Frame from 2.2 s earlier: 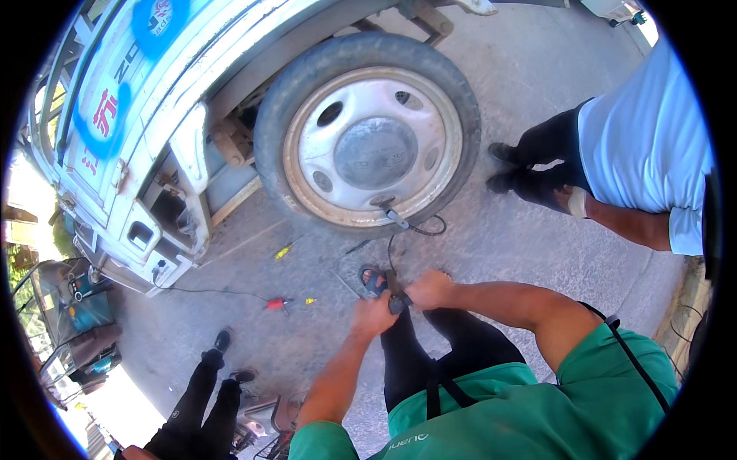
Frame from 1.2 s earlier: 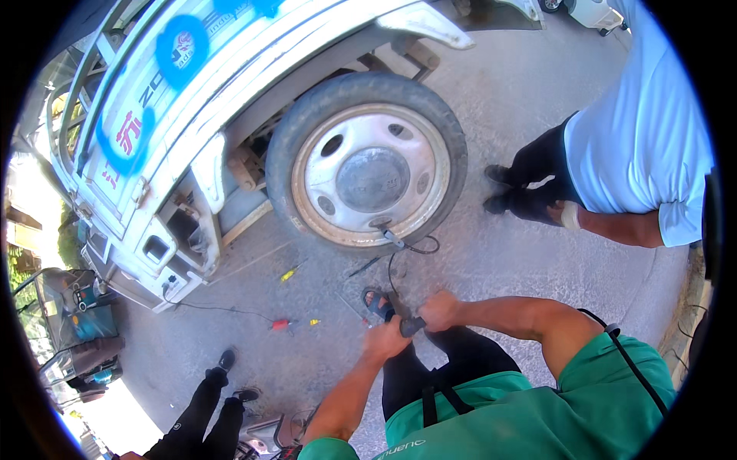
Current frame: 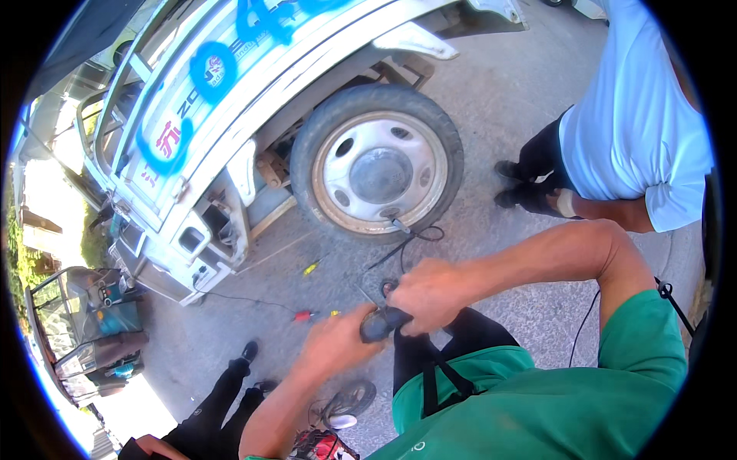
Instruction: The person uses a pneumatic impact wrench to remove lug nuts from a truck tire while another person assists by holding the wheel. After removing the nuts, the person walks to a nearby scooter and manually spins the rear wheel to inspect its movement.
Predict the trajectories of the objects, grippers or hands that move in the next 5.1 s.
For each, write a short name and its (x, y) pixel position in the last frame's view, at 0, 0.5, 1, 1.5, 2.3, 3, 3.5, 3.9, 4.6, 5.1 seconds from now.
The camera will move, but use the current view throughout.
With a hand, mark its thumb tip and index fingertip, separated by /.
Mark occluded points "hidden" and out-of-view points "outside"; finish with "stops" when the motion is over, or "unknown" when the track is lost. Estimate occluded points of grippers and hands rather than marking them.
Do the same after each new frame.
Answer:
black T-handle air pump with hose: (383, 317) (409, 302) (386, 319) (416, 297) (413, 306) (406, 308) (410, 308) (396, 316) (381, 313) (409, 304)
left hand: (398, 339)/(386, 309) (415, 318)/(407, 309) (393, 344)/(379, 310) (420, 314)/(411, 303) (420, 323)/(412, 313) (413, 332)/(403, 314) (416, 330)/(406, 312) (401, 340)/(392, 318) (383, 340)/(373, 308) (412, 323)/(407, 310)
right hand: (420, 322)/(422, 306) (430, 310)/(430, 305) (422, 326)/(422, 310) (437, 309)/(438, 302) (435, 312)/(435, 306) (430, 314)/(429, 305) (434, 317)/(435, 309) (422, 322)/(422, 313) (411, 321)/(411, 305) (431, 307)/(431, 301)

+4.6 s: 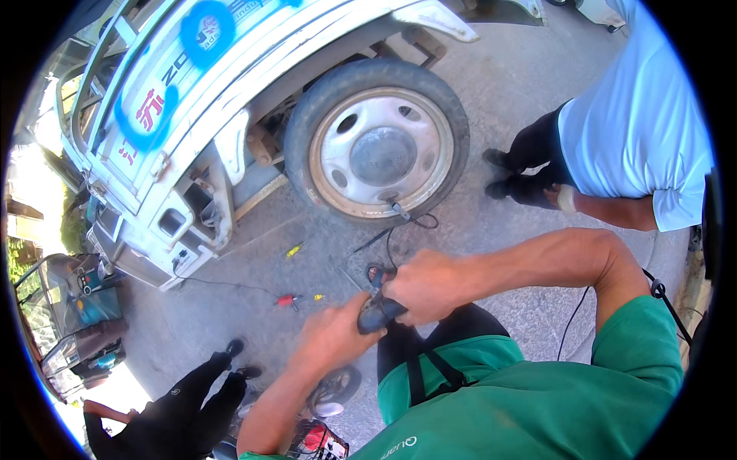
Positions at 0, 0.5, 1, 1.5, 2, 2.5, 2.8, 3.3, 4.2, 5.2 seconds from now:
black T-handle air pump with hose: (379, 307) (397, 290) (388, 312) (400, 284) (389, 297) (396, 293) (392, 312) (397, 290) (402, 290) (390, 277)
left hand: (382, 336)/(369, 302) (402, 312)/(396, 299) (390, 331)/(377, 300) (407, 304)/(398, 292) (395, 324)/(383, 293) (396, 313)/(388, 295) (392, 332)/(383, 298) (396, 310)/(391, 296) (407, 315)/(401, 302) (325, 213)/(341, 199)
right hand: (412, 315)/(411, 299) (421, 296)/(421, 290) (420, 313)/(419, 297) (422, 297)/(423, 290) (419, 314)/(415, 298) (415, 303)/(414, 291) (425, 318)/(422, 301) (413, 302)/(412, 294) (425, 307)/(424, 298) (430, 296)/(426, 284)

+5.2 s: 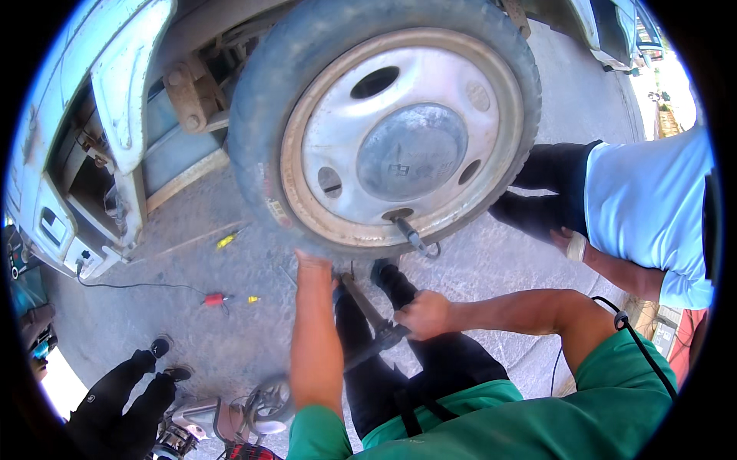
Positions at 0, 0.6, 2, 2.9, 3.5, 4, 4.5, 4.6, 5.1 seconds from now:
black T-handle air pump with hose: (371, 313) (375, 329) (422, 321) (403, 326) (374, 325) (368, 318) (390, 303) (396, 299) (406, 298)
small stubby yellow tool: (253, 299) (253, 299) (253, 299) (253, 299) (253, 299) (253, 299) (253, 299) (253, 299) (245, 272)
left hand: (284, 209)/(308, 190) (287, 238)/(299, 229) (402, 240)/(398, 261) (403, 366)/(385, 343) (370, 361)/(363, 357) (359, 343)/(358, 328) (260, 304)/(264, 306) (261, 297)/(265, 301) (247, 272)/(245, 267)
right hand: (412, 333)/(408, 317) (401, 369)/(396, 351) (415, 254)/(423, 249) (424, 309)/(418, 300) (407, 342)/(402, 326) (414, 322)/(415, 306) (438, 330)/(439, 310) (443, 328)/(447, 312) (460, 310)/(457, 297)

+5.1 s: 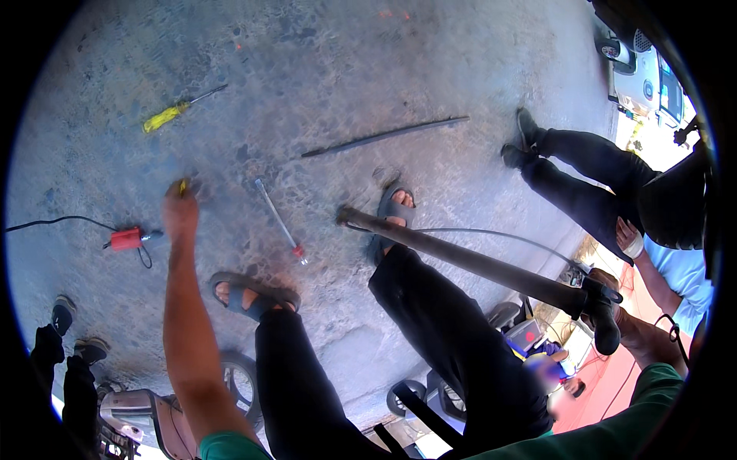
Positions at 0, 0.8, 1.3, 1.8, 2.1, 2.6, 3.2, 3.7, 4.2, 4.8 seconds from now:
black T-handle air pump with hose: (484, 267) (479, 268) (481, 268) (506, 285) (354, 432) (273, 338) (281, 302) (291, 348) (327, 347) (338, 334)
long yellow-handled screwdriver: (173, 113) (183, 120) (247, 204) (282, 245) (304, 394) (279, 413) (277, 405) (312, 416) (342, 424) (348, 421)
metal socket wrench with red collar: (281, 221) (281, 221) (281, 221) (292, 242) (294, 285) (303, 384) (297, 375) (326, 386) (351, 389) (351, 386)
left hand: (185, 187)/(182, 178) (174, 131)/(163, 115) (261, 204)/(246, 202) (299, 237)/(294, 230) (316, 346)/(295, 292) (257, 415)/(222, 381) (224, 417)/(227, 381) (283, 421)/(240, 371) (303, 412)/(260, 361) (314, 396)/(273, 333)
right hand: (577, 298)/(578, 282) (569, 307)/(575, 289) (574, 311)/(583, 293) (567, 343)/(573, 322) outside/(399, 438) (389, 231)/(385, 224) (393, 105)/(403, 99) (387, 197)/(381, 177) (459, 327)/(441, 296) (676, 242)/(678, 225)

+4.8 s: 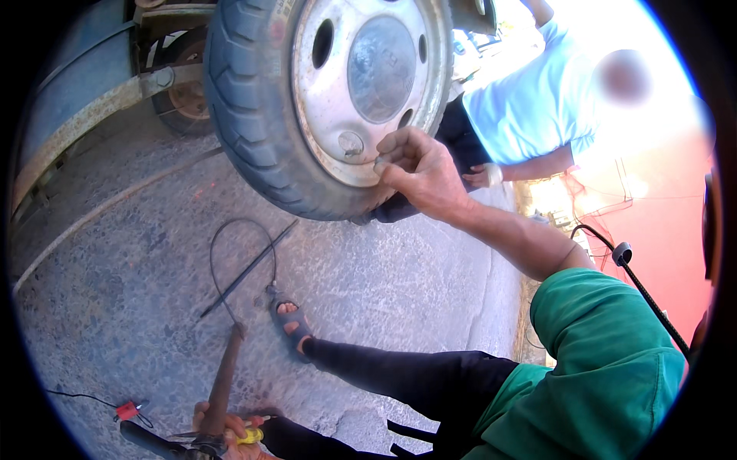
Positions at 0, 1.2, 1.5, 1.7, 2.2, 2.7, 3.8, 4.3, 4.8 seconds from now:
black T-handle air pump with hose: (222, 389) (216, 385) (211, 392) (206, 397) (206, 404) (206, 411) (210, 447) (258, 412) (377, 375)
long yellow-handled screwdriver: (248, 437) (241, 434) (236, 435) (235, 435) (233, 440) (220, 450) outside outside hidden
metal socket wrench with red collar: (253, 422) (247, 419) (241, 420) (237, 420) (233, 424) (226, 428) (233, 447) hidden hidden
long dark metal tire lever: (250, 268) (250, 268) (250, 268) (250, 268) (250, 268) (248, 271) (220, 404) (278, 380) (425, 361)
left hand: (228, 430)/(198, 404) (221, 429)/(194, 403) (217, 432)/(192, 404) (217, 433)/(189, 404) (216, 442)/(188, 412) outside/(185, 445) (217, 459)/(190, 436) outside unknown
right hand: (384, 167)/(383, 154) (361, 148)/(370, 143) (362, 146)/(375, 145) (365, 138)/(379, 149) (280, 306)/(292, 303) (247, 274)/(239, 269) (228, 413)/(214, 408) (292, 405)/(273, 387) (424, 390)/(403, 373)

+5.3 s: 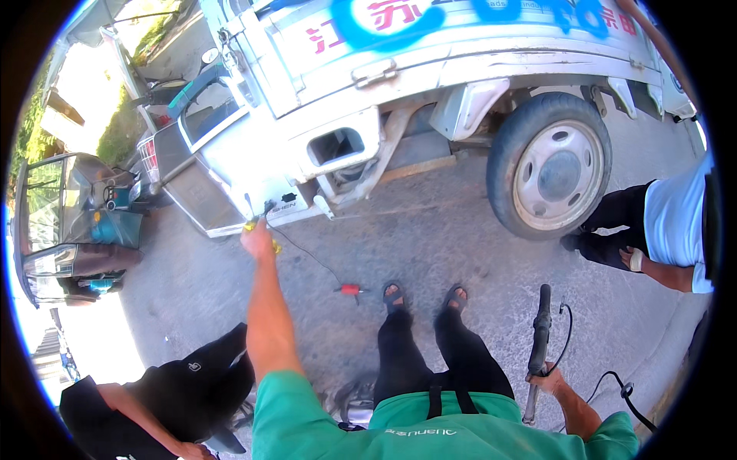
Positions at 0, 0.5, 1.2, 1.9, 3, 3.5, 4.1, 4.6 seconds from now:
black T-handle air pump with hose: (538, 359) (536, 376) (527, 377) (515, 389) (524, 430) (539, 425) (574, 416) (610, 388)
long yellow-handled screwdriver: (253, 228) (256, 212) (258, 215) (256, 317) (546, 434) hidden hidden hidden
red electric grinder with black cord: (350, 289) (350, 289) (348, 289) (352, 293) (465, 346) (564, 359) (639, 358) (673, 307)
left hand: (262, 218)/(261, 220) (266, 209)/(258, 213) (269, 212)/(264, 217) (265, 299)/(264, 303) (544, 438)/(542, 430) unknown
right hand: (529, 381)/(530, 376) (515, 394)/(514, 394) (506, 394)/(507, 390) (501, 404)/(504, 402) (514, 434)/(512, 435) (528, 428)/(523, 430) (569, 413)/(562, 416) (604, 386)/(599, 389)

